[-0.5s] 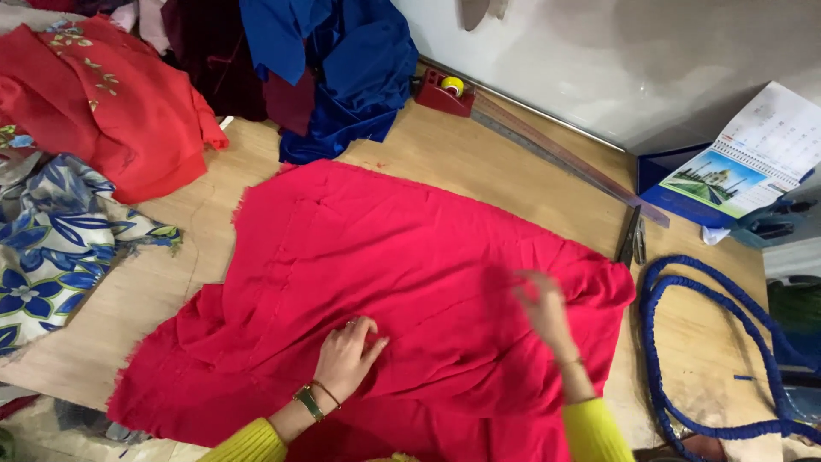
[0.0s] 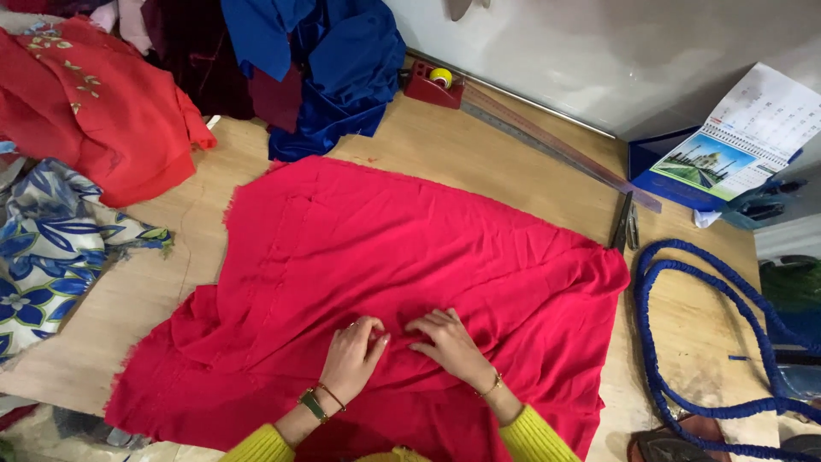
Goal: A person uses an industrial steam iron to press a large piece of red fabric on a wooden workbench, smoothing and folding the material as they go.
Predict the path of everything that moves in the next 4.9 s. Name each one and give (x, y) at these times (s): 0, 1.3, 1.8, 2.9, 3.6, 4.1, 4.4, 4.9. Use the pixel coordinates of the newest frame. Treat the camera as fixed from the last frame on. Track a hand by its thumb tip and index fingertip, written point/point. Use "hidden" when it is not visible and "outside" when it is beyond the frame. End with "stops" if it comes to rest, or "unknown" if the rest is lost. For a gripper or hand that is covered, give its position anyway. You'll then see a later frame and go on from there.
left hand: (387, 338)/(382, 335) (352, 241)/(355, 234) (332, 183)/(327, 179) (302, 205)/(292, 202) (379, 261)/(384, 254) (387, 270)/(392, 268) (382, 263)/(386, 259) (332, 254)/(336, 250)
right hand: (409, 346)/(407, 331) (406, 318)/(414, 322) (404, 321)/(407, 321) (407, 325)/(413, 320) (395, 280)/(399, 273) (395, 280)/(404, 277) (395, 295)/(404, 289) (400, 393)/(411, 387)

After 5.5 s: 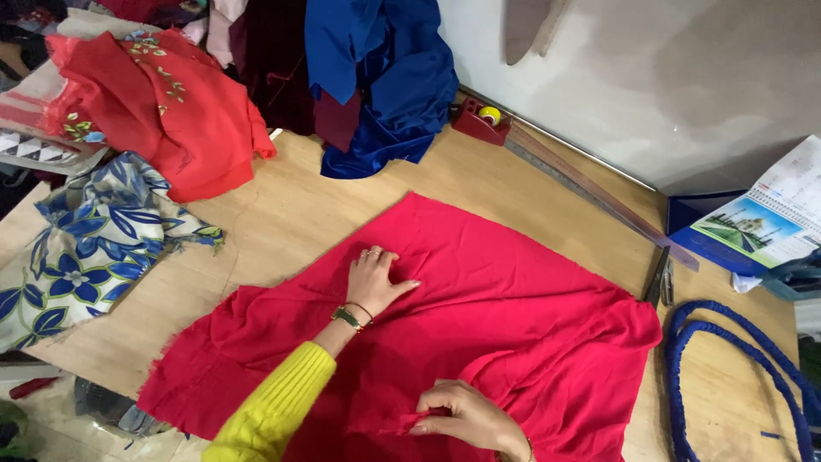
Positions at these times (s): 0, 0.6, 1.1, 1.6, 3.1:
large red fabric: (427, 340) (425, 336) (431, 336) (431, 359) (356, 341)
left hand: (417, 281)/(394, 261) (340, 202)/(334, 192) (330, 202)/(321, 189) (438, 303)/(446, 281) (159, 267)/(144, 280)
right hand: (411, 430)/(423, 430) (415, 436)/(424, 436) outside (447, 308)/(453, 304) (528, 263)/(537, 260)

